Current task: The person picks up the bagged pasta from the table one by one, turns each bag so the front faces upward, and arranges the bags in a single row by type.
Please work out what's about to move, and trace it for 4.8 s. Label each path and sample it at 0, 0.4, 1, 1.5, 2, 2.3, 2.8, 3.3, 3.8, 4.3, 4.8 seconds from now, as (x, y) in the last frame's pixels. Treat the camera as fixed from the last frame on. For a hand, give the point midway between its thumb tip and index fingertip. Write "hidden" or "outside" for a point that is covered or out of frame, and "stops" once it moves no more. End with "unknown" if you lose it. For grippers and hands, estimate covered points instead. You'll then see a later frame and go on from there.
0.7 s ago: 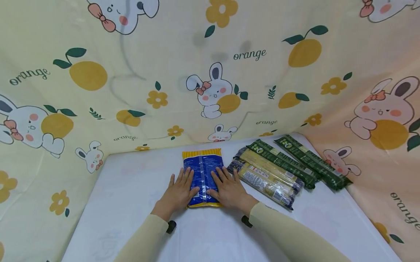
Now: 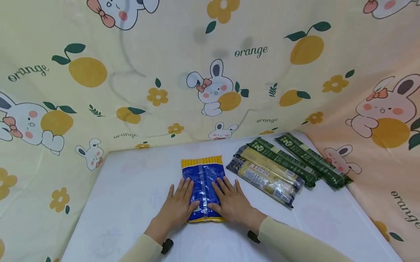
blue and yellow orecchiette bag: (204, 189) (204, 195) (204, 196) (207, 197) (206, 197) (206, 198) (206, 198) (206, 198) (204, 196) (210, 182) (213, 176)
left hand: (200, 192) (200, 198) (201, 198) (210, 174) (221, 164) (224, 165) (223, 164) (222, 163) (216, 158) (205, 145) (200, 143)

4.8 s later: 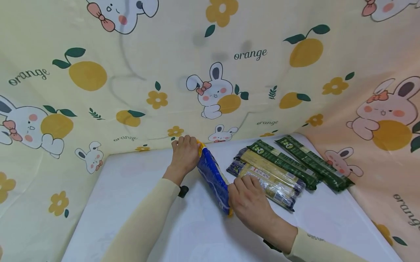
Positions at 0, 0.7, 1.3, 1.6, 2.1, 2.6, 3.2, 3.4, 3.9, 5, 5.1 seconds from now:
blue and yellow orecchiette bag: (213, 179) (216, 186) (213, 195) (208, 197) (205, 198) (203, 197) (193, 200) (191, 199) (190, 199) (172, 194) (165, 194)
left hand: (200, 146) (212, 152) (205, 159) (197, 161) (187, 165) (189, 163) (179, 165) (183, 171) (203, 188) (196, 190) (188, 188)
right hand: (238, 194) (214, 219) (200, 230) (205, 220) (230, 209) (225, 207) (218, 208) (211, 208) (213, 206) (264, 183) (264, 183)

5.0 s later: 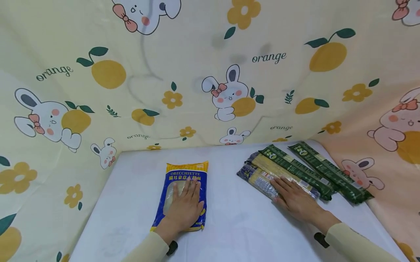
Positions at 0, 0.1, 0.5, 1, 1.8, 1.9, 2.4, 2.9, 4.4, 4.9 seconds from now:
blue and yellow orecchiette bag: (183, 195) (175, 194) (145, 186) (135, 187) stops
clear spaghetti pack with tan label: (270, 187) (270, 187) (270, 187) (270, 186) (260, 187) (258, 188) (244, 194) (231, 203) (231, 205) (231, 207)
left hand: (205, 192) (198, 190) (164, 182) (154, 181) (153, 179) (154, 177) (199, 172) (231, 179) (232, 171) (231, 170)
right hand: (276, 190) (276, 190) (275, 190) (275, 189) (264, 191) (262, 190) (242, 198) (227, 211) (248, 231) (248, 232)

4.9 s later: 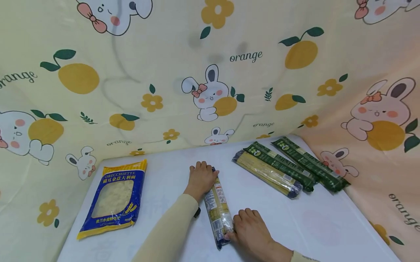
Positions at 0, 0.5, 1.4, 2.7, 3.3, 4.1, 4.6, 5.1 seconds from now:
clear spaghetti pack with tan label: (218, 207) (217, 207) (216, 200) (219, 182) (215, 185) (210, 197) (209, 203) (209, 204)
left hand: (217, 170) (215, 170) (214, 160) (220, 150) (211, 152) (201, 160) (204, 170) (217, 183)
right hand: (236, 231) (235, 231) (234, 232) (230, 216) (228, 208) (225, 219) stops

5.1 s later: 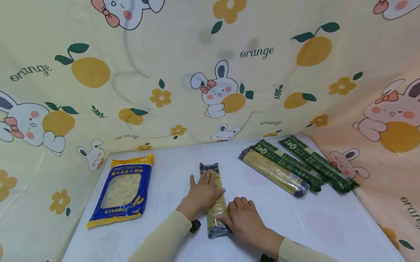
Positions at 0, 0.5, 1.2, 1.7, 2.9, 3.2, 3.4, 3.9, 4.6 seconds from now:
clear spaghetti pack with tan label: (215, 200) (214, 199) (211, 196) (187, 187) (166, 183) stops
clear spaghetti pack with navy label: (274, 172) (274, 172) (274, 172) (274, 172) (274, 172) (272, 171) (271, 172) (264, 175) (240, 194)
left hand: (223, 180) (232, 194) (228, 197) (200, 189) (178, 183) (178, 183) unknown
right hand: (229, 215) (263, 182) (276, 174) (277, 175) unknown

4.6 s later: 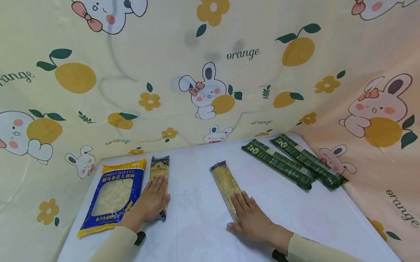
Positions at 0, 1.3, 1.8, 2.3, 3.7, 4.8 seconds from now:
clear spaghetti pack with navy label: (232, 194) (223, 202) (221, 202) (223, 203) (218, 190) (217, 177)
left hand: (172, 186) (172, 184) (209, 165) (220, 167) (214, 151) (213, 143)
right hand: (234, 209) (232, 212) (229, 213) (242, 226) (233, 219) (233, 203)

